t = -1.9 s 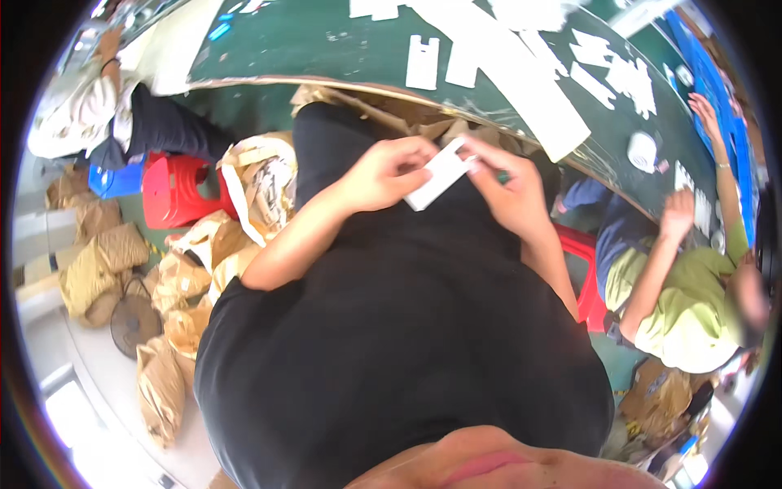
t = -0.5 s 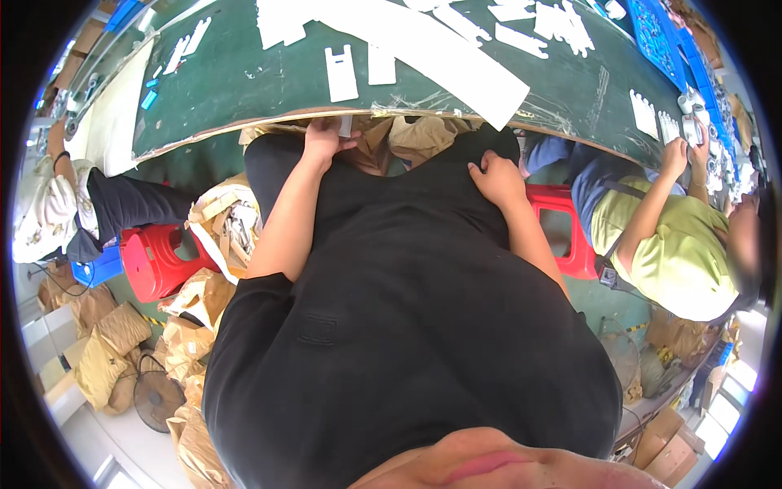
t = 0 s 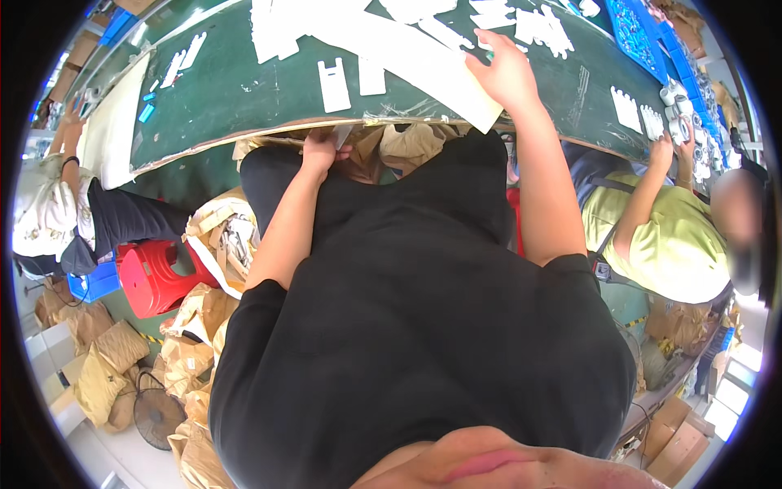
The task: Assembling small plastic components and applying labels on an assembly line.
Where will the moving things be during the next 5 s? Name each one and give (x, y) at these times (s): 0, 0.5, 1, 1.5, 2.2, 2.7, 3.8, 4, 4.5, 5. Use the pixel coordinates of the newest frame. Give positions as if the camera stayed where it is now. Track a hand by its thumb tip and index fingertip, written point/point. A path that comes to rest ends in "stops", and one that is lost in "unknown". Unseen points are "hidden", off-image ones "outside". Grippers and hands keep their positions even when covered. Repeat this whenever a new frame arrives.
white notched plastic plate: (342, 134) (343, 132) (399, 179) hidden hidden hidden hidden hidden hidden hidden
white notched plastic plate: (445, 34) (446, 36) (426, 221) (390, 184) hidden hidden hidden hidden hidden hidden
small green-handled tool: hidden hidden (524, 178) (491, 136) hidden hidden (520, 75) (512, 77) (505, 79) (503, 92)
left hand: (334, 132)/(333, 128) (351, 135)/(346, 126) (396, 194)/(413, 183) (391, 197)/(405, 181) (334, 126)/(336, 117) (341, 126)/(342, 119) (335, 147)/(336, 141) (338, 148)/(338, 142) (371, 157)/(379, 152) (353, 43)/(344, 36)
right hand: (470, 56)/(480, 34) (466, 52)/(471, 29) (484, 195)/(447, 137) (470, 128)/(442, 105) (513, 74)/(508, 67) (526, 74)/(523, 70) (509, 71)/(509, 65) (500, 71)/(501, 66) (495, 76)/(496, 70) (476, 102)/(480, 73)

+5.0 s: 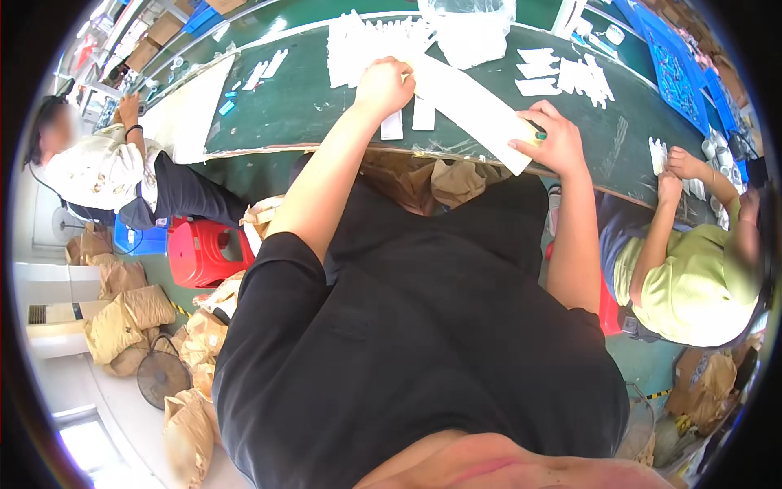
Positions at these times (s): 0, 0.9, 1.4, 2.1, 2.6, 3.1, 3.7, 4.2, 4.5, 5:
left hand: (413, 80)/(407, 73) (424, 56)/(401, 44) (392, 53)/(384, 45) (383, 95)/(379, 89) (411, 26)/(402, 15) outside (341, 43)/(329, 45) (363, 98)/(348, 97) (377, 61)/(354, 52) (394, 52)/(386, 43)
right hand: (515, 144)/(522, 117) (523, 140)/(523, 119) (522, 138)/(523, 118) (528, 132)/(530, 116) (523, 128)/(527, 117) (526, 127)/(530, 119) stops

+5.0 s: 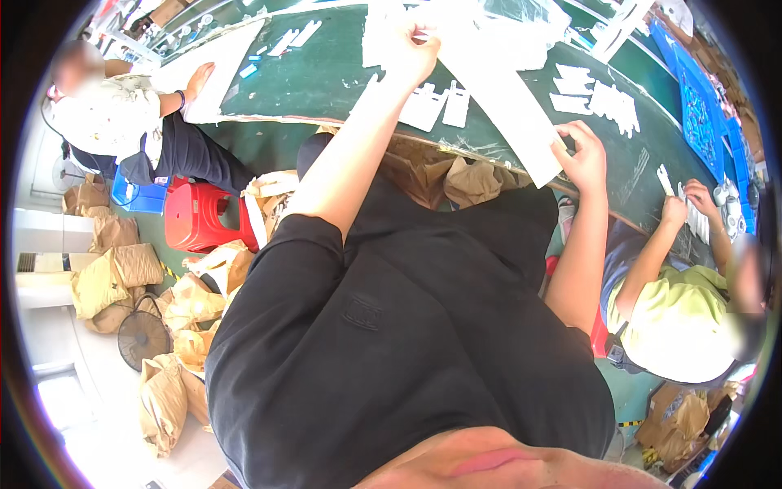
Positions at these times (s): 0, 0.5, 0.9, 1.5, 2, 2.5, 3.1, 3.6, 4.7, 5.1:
long pale yellow label sheet: (503, 100) (541, 105) (515, 146) (516, 169) (548, 180) (545, 182) (536, 184) (528, 186) (518, 188) (503, 168)
left hand: (435, 42)/(428, 31) (503, 108)/(507, 80) (476, 186)/(486, 160) (462, 215)/(460, 214) (421, 100)/(422, 97) (431, 108)/(430, 107) (440, 99)/(438, 98) (434, 95)/(435, 91) (436, 101)/(431, 99) (465, 199)/(476, 174)
right hand: (557, 143)/(559, 130) (567, 170)/(574, 141) (531, 181)/(530, 163) (531, 194)/(535, 181) (544, 198)/(547, 188) (539, 208)/(542, 198) unknown

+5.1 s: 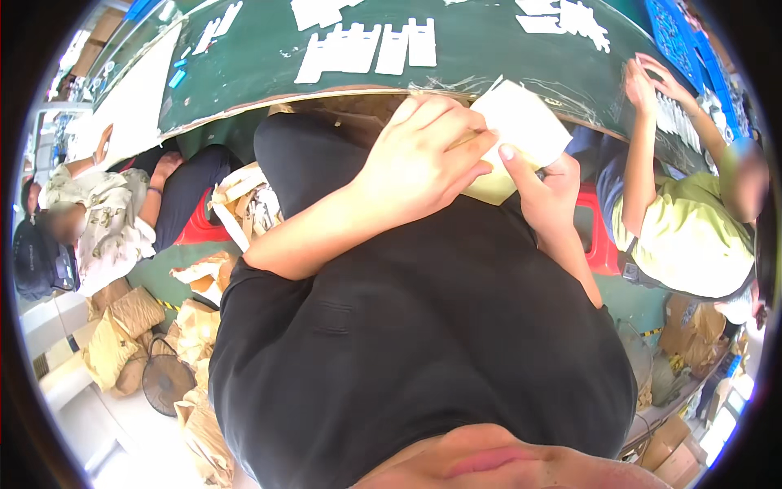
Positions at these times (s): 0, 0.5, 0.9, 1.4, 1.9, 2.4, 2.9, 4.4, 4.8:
long pale yellow label sheet: (519, 128) (481, 128) (484, 127) (486, 126) (484, 129) (505, 138) (497, 116) (476, 112) (485, 110)
white notched plastic plate: (392, 51) (392, 51) (392, 51) (392, 51) (392, 51) (392, 51) (392, 51) (392, 51) (422, 50)
white notched plastic plate: (422, 44) (422, 44) (422, 44) (422, 44) (422, 44) (422, 44) (422, 44) (422, 44) (445, 42)
white notched plastic plate: (362, 49) (362, 49) (362, 49) (352, 47) (356, 48) (360, 48) (360, 48) (360, 48) (398, 44)
white notched plastic plate: (336, 51) (336, 51) (336, 51) (336, 51) (336, 51) (336, 51) (336, 51) (336, 51) (372, 44)
white notched plastic plate: (310, 61) (310, 61) (310, 61) (310, 61) (310, 61) (310, 61) (310, 61) (318, 52) (351, 51)
left hand: (481, 170)/(493, 142) (411, 117)/(406, 111) (340, 43)/(346, 38) (352, 49)/(357, 36) (367, 43)/(372, 38) (463, 167)/(474, 148) (452, 167)/(443, 173) (316, 57)/(314, 53) (349, 55)/(346, 53)
right hand: (505, 150)/(502, 140) (497, 130)/(493, 116) (491, 146)/(485, 133) (495, 146)/(489, 135) (492, 146)/(485, 134) (486, 160)/(482, 143) (512, 136)/(506, 127) (489, 139)/(484, 124) (495, 140)/(492, 126)

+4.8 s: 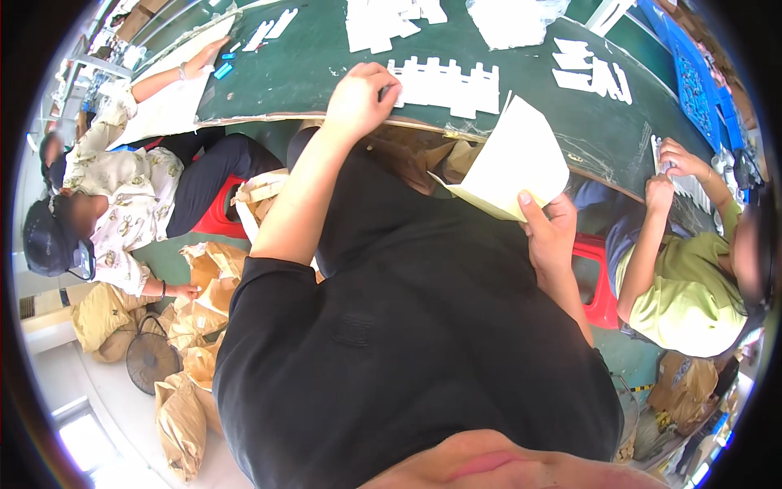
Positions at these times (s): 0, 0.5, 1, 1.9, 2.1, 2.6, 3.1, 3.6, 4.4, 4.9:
long pale yellow label sheet: (516, 165) (540, 176) (416, 91) hidden hidden hidden hidden hidden hidden hidden
white notched plastic plate: (464, 95) (503, 116) stops
white notched plastic plate: (486, 90) (524, 110) stops
white notched plastic plate: (444, 87) (482, 104) stops
white notched plastic plate: (420, 83) (459, 102) stops
white notched plastic plate: (398, 84) (427, 106) stops
white notched plastic plate: hidden hidden hidden hidden hidden hidden hidden hidden (405, 60) (395, 89)
white notched plastic plate: hidden hidden hidden hidden hidden hidden hidden hidden (378, 75) (374, 91)
left hand: (396, 88)/(393, 86) (470, 146)/(475, 121) (442, 152)/(447, 134) (385, 186)/(373, 144) (372, 198)/(361, 160) (380, 209)/(370, 172) (379, 149)/(384, 145) (399, 45)/(388, 37) (390, 107)/(403, 74) (389, 123)/(392, 109)
right hand: (521, 195)/(519, 181) (543, 202)/(544, 186) (480, 221)/(481, 183) unknown

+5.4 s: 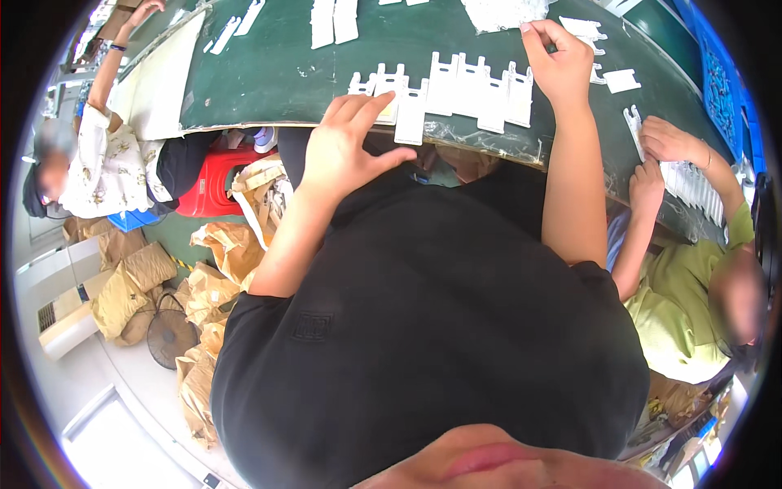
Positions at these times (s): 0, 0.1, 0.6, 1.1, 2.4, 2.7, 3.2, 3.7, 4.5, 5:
white notched plastic plate: (411, 114) (417, 106) (433, 82) stops
white notched plastic plate: (390, 90) (393, 88) (413, 71) (406, 76) stops
white notched plastic plate: (362, 88) (367, 85) (387, 64) (381, 84) stops
white notched plastic plate: hidden hidden (348, 15) (343, 33) (340, 76) (340, 76) (359, 80) (381, 78) (381, 78) hidden
white notched plastic plate: hidden hidden (324, 21) (321, 32) (320, 87) (320, 87) (336, 73) (363, 84) hidden hidden
clear bag of small white parts: (503, 12) (503, 12) (503, 12) (503, 12) (503, 12) (503, 12) (503, 12) (503, 12) outside outside
left hand: (407, 148)/(391, 105) (412, 139)/(399, 97) (416, 96)/(411, 84) (353, 70)/(348, 49) (336, 27)/(325, 17) (322, 25)/(318, 12) (350, 95)/(352, 87) (373, 86)/(372, 73) outside outside
right hand: (525, 28)/(527, 28) (522, 28)/(523, 29) (527, 27)/(528, 29) (530, 25)/(531, 28) (525, 24)/(529, 27) (515, 27)/(522, 29) (551, 20)/(551, 17) (584, 89)/(588, 80) outside outside

